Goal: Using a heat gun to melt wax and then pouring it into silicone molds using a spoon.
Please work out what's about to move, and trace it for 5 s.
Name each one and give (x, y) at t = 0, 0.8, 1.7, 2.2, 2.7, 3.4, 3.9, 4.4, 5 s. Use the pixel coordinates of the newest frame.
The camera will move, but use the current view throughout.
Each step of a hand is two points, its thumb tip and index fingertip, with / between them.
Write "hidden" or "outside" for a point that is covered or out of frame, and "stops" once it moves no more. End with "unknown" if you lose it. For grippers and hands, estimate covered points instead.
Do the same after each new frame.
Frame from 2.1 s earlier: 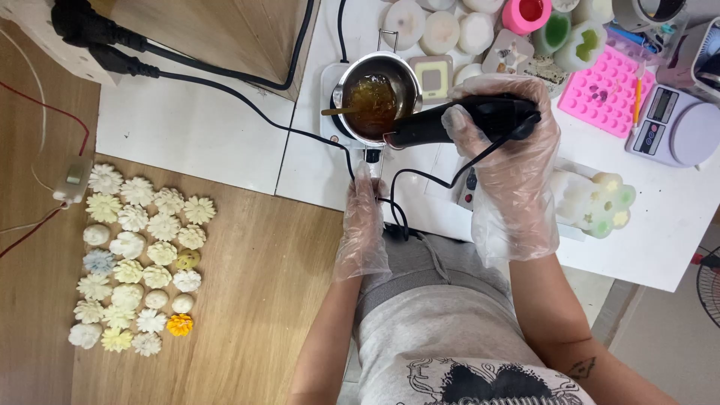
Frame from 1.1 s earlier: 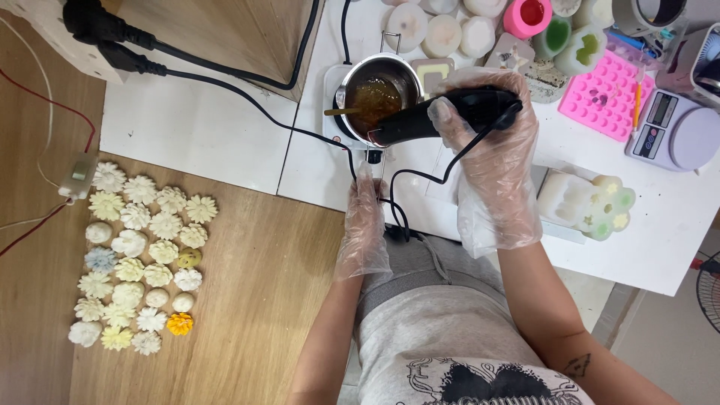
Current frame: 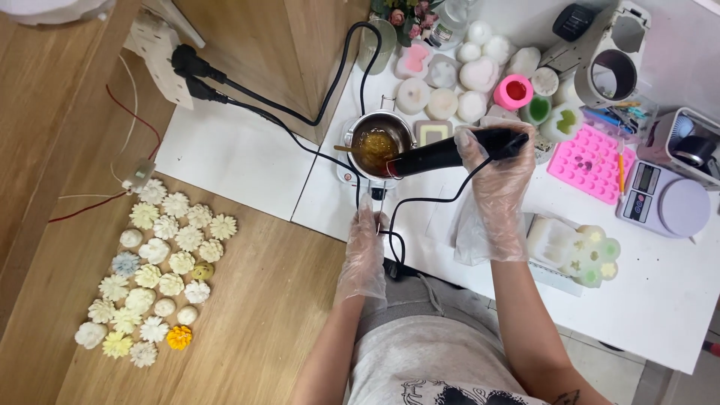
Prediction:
black heat gun with red nozzle: (454, 151) (470, 212) (315, 219) (284, 145) (287, 101) (292, 96) (297, 109) (373, 69) outside
left hand: (364, 202)/(380, 217) (352, 210)/(358, 215) (306, 191)/(288, 192) (268, 129)/(240, 131) (274, 108)/(248, 79) (287, 92)/(248, 84) (276, 81)/(252, 85) (330, 114)/(301, 120) (374, 130)/(377, 127)
right hand: (462, 136)/(492, 128) (512, 182)/(502, 181) (397, 285)/(384, 273) (412, 149)/(395, 156) (414, 122)/(402, 121) (407, 113)/(396, 116) (402, 124)/(393, 125) (393, 106)/(378, 107) (378, 111)/(381, 110)

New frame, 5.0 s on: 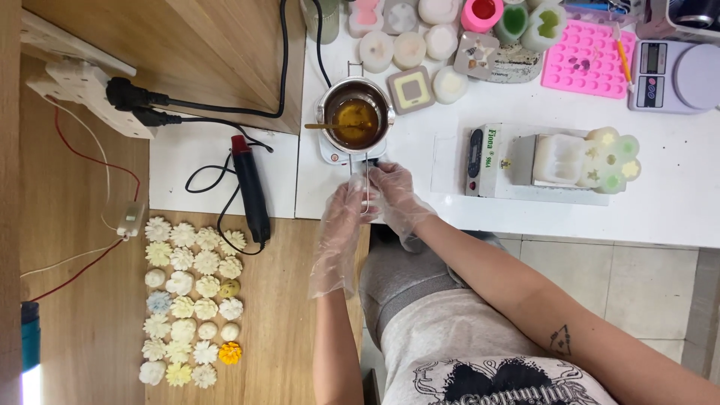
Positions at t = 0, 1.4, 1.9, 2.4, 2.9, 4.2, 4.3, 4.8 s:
steel melting pot with wire handle: (356, 116) (389, 194) (387, 170) (383, 164) (375, 154) (371, 162) (372, 161) (379, 162)
long gold spoon: (330, 126) (330, 126) (365, 155) (378, 135) (387, 120) (399, 120) (402, 120) (405, 119)
left hand: (359, 188)/(365, 184) (370, 259)/(366, 256) (363, 242)/(365, 249) (359, 227)/(353, 260) (358, 217)/(347, 239) (345, 219)/(341, 230) stops
right hand: (372, 168)/(376, 166) (342, 189)/(322, 100) (349, 154)/(348, 144) (388, 123)/(376, 131) (399, 99)/(385, 105) (430, 87)/(407, 99) (435, 87)/(412, 97) (437, 93)/(416, 101)

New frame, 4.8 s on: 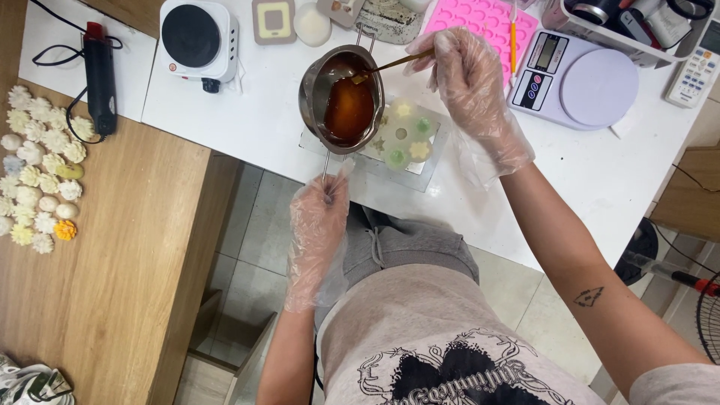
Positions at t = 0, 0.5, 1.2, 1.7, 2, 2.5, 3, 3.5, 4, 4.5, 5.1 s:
long gold spoon: (394, 64) (391, 76) (387, 88) (398, 90) (406, 89) (414, 87) (438, 101) (436, 109) (435, 108) (427, 118) (410, 88)
right hand: (439, 39)/(420, 52) (427, 60)/(411, 72) (432, 62)/(415, 74) (445, 62)/(425, 76) (456, 59)/(435, 76) (466, 57)/(444, 74) (493, 72)/(468, 87) (487, 82)/(463, 96) (485, 82)/(463, 96) (461, 108)/(448, 118) (459, 80)/(442, 86)

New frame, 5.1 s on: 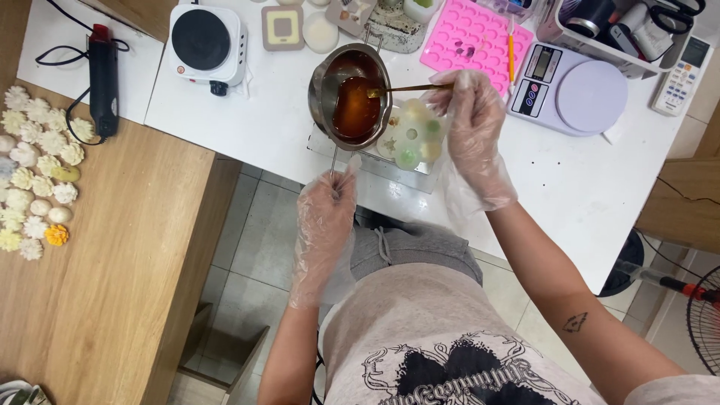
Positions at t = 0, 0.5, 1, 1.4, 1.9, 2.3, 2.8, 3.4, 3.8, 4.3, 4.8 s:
long gold spoon: (413, 88) (404, 96) (405, 100) (428, 104) (431, 116) (433, 110) (402, 107) (421, 104) (434, 117) (426, 129) (404, 112)
right hand: (461, 81)/(444, 86) (449, 79)/(432, 88) (451, 78)/(433, 89) (478, 84)/(457, 94) (475, 106)/(460, 116) (481, 104)/(462, 112) (440, 91)/(421, 100) (469, 86)/(452, 95) (486, 102)/(466, 112) (452, 141)/(453, 149) (444, 101)/(429, 107)

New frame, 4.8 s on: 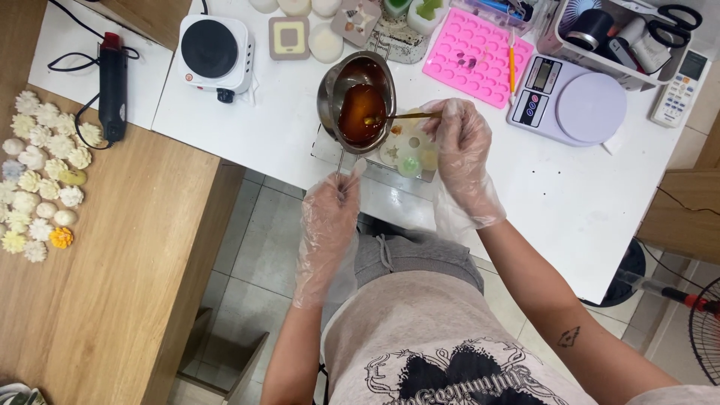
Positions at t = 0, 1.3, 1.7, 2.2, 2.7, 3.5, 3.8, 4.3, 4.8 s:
long gold spoon: (407, 116) (439, 124) (428, 137) (414, 117) (421, 117) (433, 131) (428, 127) (410, 118) (429, 118)
right hand: (447, 106)/(432, 112) (490, 112)/(471, 119) (461, 145)/(461, 158) (457, 112)/(443, 117) (469, 101)/(450, 111) (474, 132)/(468, 145) (466, 133)/(459, 147) (454, 104)/(436, 113) (480, 105)/(461, 111)

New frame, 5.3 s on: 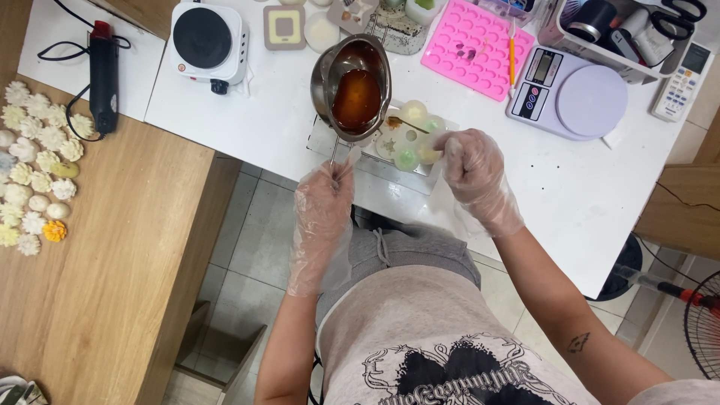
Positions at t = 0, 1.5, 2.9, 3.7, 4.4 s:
long gold spoon: (420, 129) (423, 91) stops
right hand: (450, 136)/(446, 152) (472, 83)/(451, 88) stops

